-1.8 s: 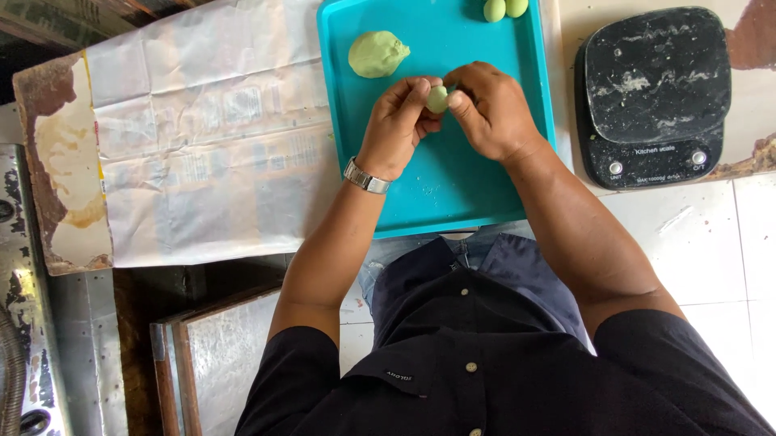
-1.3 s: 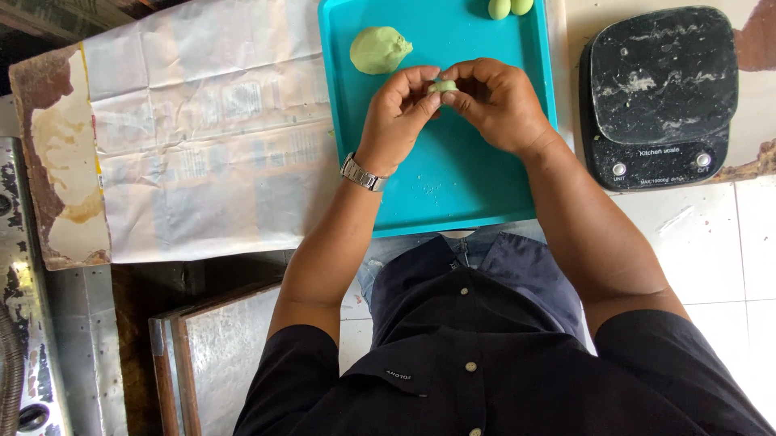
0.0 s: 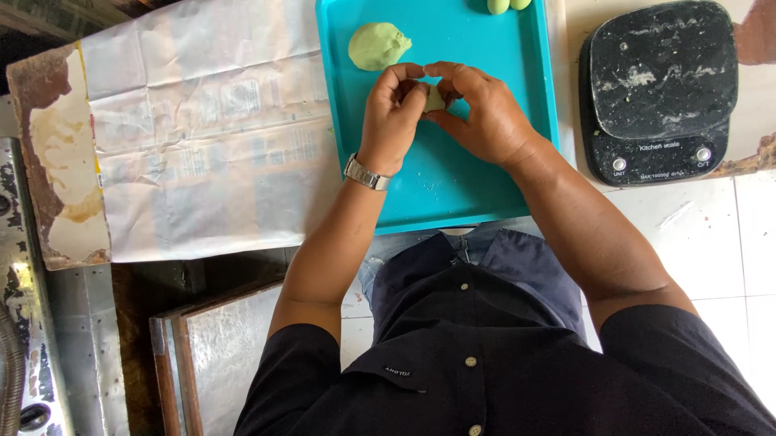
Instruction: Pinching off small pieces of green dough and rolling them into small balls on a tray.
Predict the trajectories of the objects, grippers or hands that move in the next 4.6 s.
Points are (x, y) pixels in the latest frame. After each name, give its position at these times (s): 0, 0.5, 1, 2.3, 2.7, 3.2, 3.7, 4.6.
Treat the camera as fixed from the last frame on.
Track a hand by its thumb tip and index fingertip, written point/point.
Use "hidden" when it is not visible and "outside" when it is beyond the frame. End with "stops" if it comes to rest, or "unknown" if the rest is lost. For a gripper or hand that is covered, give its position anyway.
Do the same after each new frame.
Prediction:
small piece of green dough: (434, 99) (435, 97) (442, 83) (443, 84) (443, 76) (441, 91) (438, 101) (447, 82)
left hand: (422, 86)/(427, 76) (423, 81)/(433, 86) (434, 86)/(439, 68) (441, 91)/(440, 79) (433, 83)/(436, 63) (451, 96)/(446, 82) (425, 79)/(434, 96) (438, 88)/(447, 75)
right hand: (432, 114)/(430, 68) (436, 107)/(438, 81) (444, 94)/(446, 70) (447, 91)/(448, 76) (455, 80)/(454, 53) (439, 103)/(441, 70) (431, 122)/(433, 77) (449, 89)/(449, 72)

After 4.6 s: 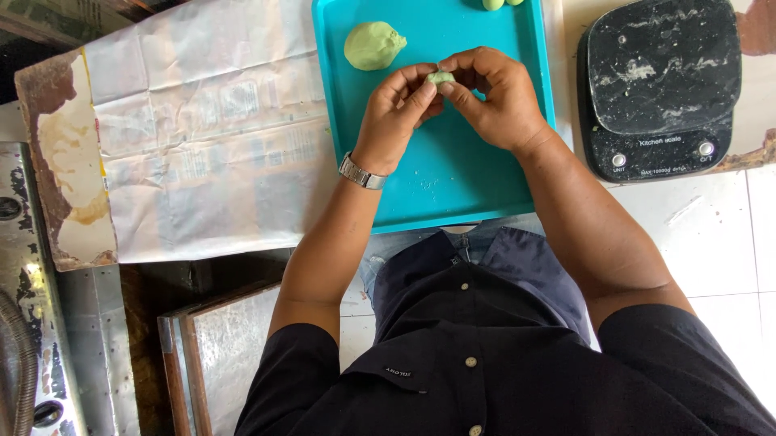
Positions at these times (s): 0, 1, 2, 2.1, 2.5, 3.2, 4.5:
small piece of green dough: (440, 79) (446, 75) (435, 97) (433, 98) (446, 87) (438, 79) (436, 85)
left hand: (431, 85)/(440, 71) (433, 83)/(433, 73) (420, 79)/(430, 86) (418, 78)/(436, 90) (428, 85)/(437, 69) (431, 88)/(433, 68) (435, 89)/(432, 78)
right hand: (442, 86)/(442, 68) (449, 77)/(459, 63) (430, 118)/(430, 70) (431, 116)/(432, 72) (435, 112)/(452, 82) (444, 87)/(443, 66) (430, 108)/(434, 68)

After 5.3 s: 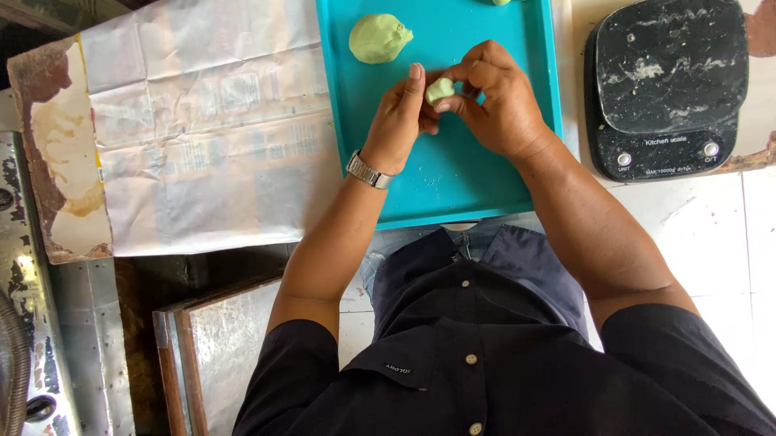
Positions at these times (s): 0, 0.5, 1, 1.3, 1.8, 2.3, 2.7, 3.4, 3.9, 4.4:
small piece of green dough: (439, 91) (445, 76) (451, 79) (446, 71) (444, 80) (444, 87) (436, 98) (445, 77) stops
left hand: (419, 70)/(441, 96) (437, 83)/(442, 56) (441, 83)/(445, 73) (425, 75)/(435, 55) (445, 86)/(444, 75) (435, 79)/(437, 75) (423, 73)/(433, 102) (441, 85)/(445, 64) (423, 73)/(436, 58) (436, 82)/(441, 65)
right hand: (436, 103)/(445, 80) (447, 88)/(449, 61) (455, 81)/(457, 69) (468, 69)/(464, 41) (441, 98)/(445, 66) (437, 105)/(441, 62) (431, 113)/(436, 72) (449, 87)/(450, 65) (464, 75)/(463, 39) (447, 91)/(450, 60)

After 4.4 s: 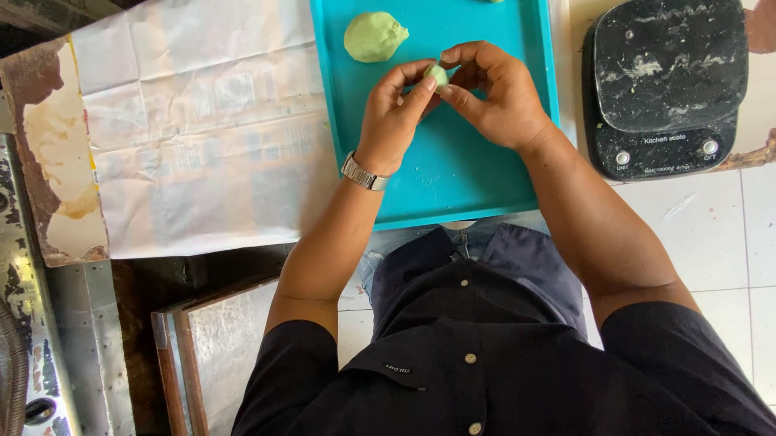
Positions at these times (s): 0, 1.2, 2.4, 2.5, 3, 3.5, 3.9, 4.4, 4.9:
small piece of green dough: (436, 76) (439, 88) (443, 77) (440, 70) (441, 85) (435, 100) (443, 90) (445, 80) (446, 85)
left hand: (432, 81)/(437, 64) (426, 78)/(435, 81) (434, 83)/(442, 68) (424, 76)/(436, 59) (445, 92)/(444, 81) (420, 75)/(438, 97) (429, 83)/(439, 81) (439, 86)/(442, 71) (443, 92)/(444, 81)
right hand: (444, 90)/(446, 59) (432, 126)/(445, 50) (452, 80)/(450, 64) (460, 73)/(451, 54) (437, 102)/(441, 62) (429, 117)/(434, 69) (434, 126)/(450, 55) (447, 87)/(448, 72) (449, 91)/(451, 79)

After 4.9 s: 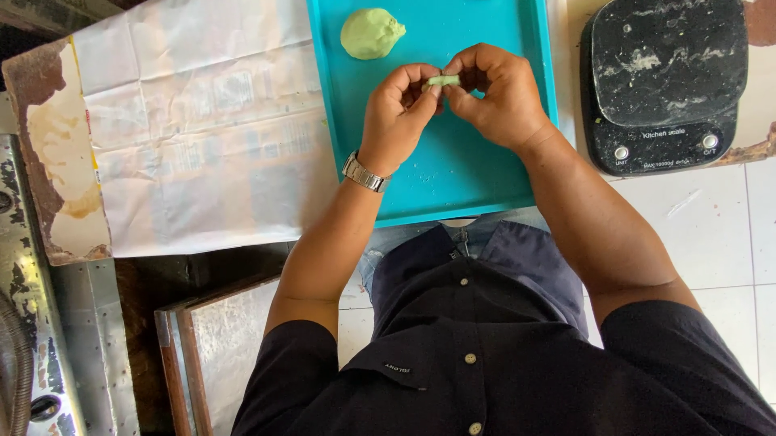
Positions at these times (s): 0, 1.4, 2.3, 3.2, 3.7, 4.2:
small piece of green dough: (443, 81) (435, 97) (441, 82) (440, 71) (441, 76) (435, 92)
left hand: (439, 88)/(441, 77) (421, 74)/(436, 97) (432, 83)/(438, 72) (425, 77)/(430, 56) (438, 85)/(438, 81) (414, 71)/(435, 100)
right hand: (446, 87)/(447, 76) (431, 110)/(431, 73) (445, 88)/(447, 65) (459, 72)/(454, 46) (434, 98)/(437, 62) (430, 101)/(436, 70)

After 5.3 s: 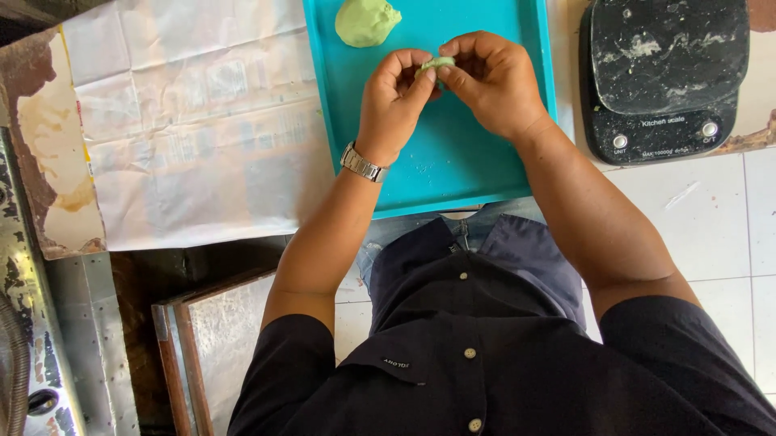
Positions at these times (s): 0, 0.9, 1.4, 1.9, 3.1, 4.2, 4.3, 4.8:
small piece of green dough: (438, 64) (432, 80) (428, 89) (435, 75) (439, 69) (435, 71) (438, 73) (438, 86)
left hand: (432, 72)/(432, 62) (437, 77)/(434, 71) (411, 60)/(431, 87) (419, 65)/(433, 63) (428, 73)/(423, 56) (424, 73)/(430, 54) (429, 78)/(436, 55) (426, 72)/(432, 65)
right hand: (440, 69)/(442, 57) (430, 92)/(433, 47) (421, 108)/(427, 61) (433, 108)/(445, 46) (446, 71)/(449, 53) (447, 75)/(450, 47) (439, 87)/(450, 39) (424, 111)/(429, 45)

